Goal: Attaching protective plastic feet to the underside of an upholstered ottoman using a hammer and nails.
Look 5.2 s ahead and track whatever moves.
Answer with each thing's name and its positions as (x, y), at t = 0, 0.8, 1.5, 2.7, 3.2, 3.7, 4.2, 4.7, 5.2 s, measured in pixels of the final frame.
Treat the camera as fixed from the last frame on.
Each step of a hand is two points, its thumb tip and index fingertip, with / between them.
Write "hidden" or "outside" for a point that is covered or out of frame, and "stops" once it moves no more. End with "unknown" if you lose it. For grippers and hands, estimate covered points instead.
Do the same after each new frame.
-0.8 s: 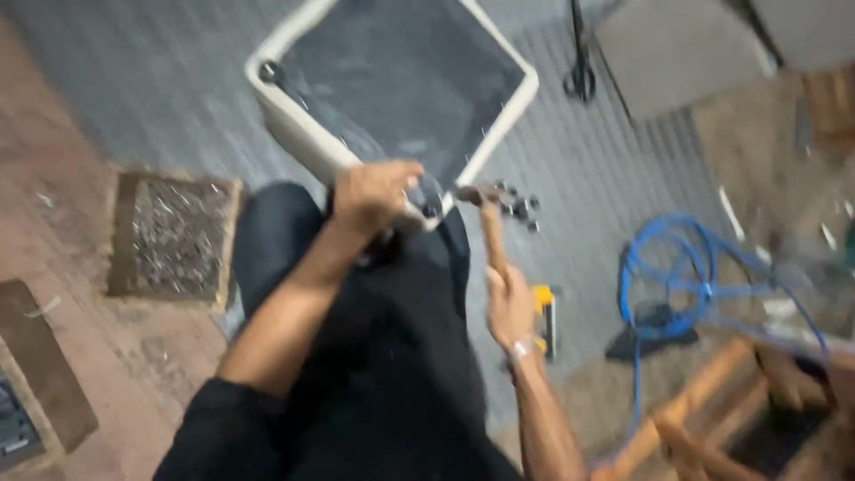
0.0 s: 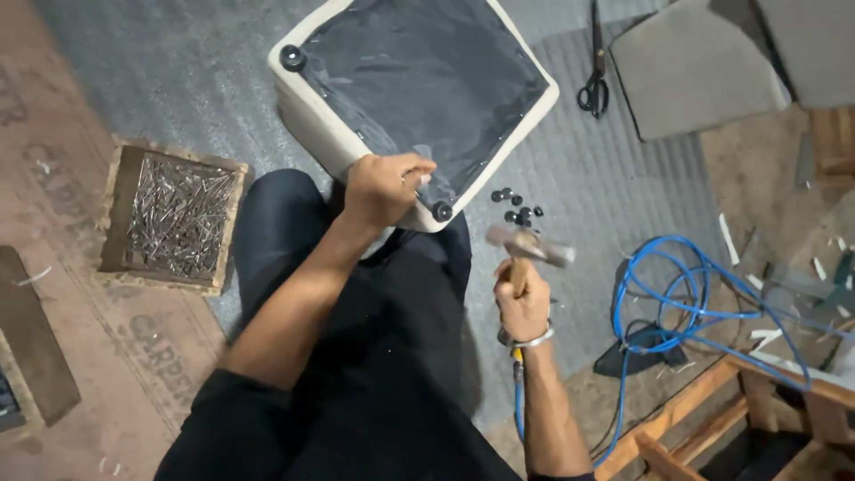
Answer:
wooden-handled hammer: (522, 262) (503, 258) (556, 84) (561, 197) (447, 150) (456, 157) (481, 145) (516, 221) (493, 211)
beige upholstered ottoman with black underside: (414, 96) (414, 96) (413, 63) (390, 45) stops
round black plastic foot: hidden hidden hidden (521, 189) (432, 169) (433, 172) (440, 171) (442, 175) (448, 177)
left hand: (425, 169)/(431, 162) (423, 166)/(430, 162) (386, 128)/(349, 113) (380, 223)/(394, 218) (440, 152)/(440, 142) (430, 155)/(431, 150) (436, 166)/(442, 163) (438, 174)/(443, 165) (439, 175)/(444, 173)
right hand: (495, 280)/(496, 273) (481, 265)/(487, 258) (543, 117)/(542, 114) (524, 194)/(532, 197) (422, 183)/(443, 166) (422, 183)/(436, 161) (473, 188)/(480, 161) (506, 255)/(510, 238) (507, 257)/(518, 237)

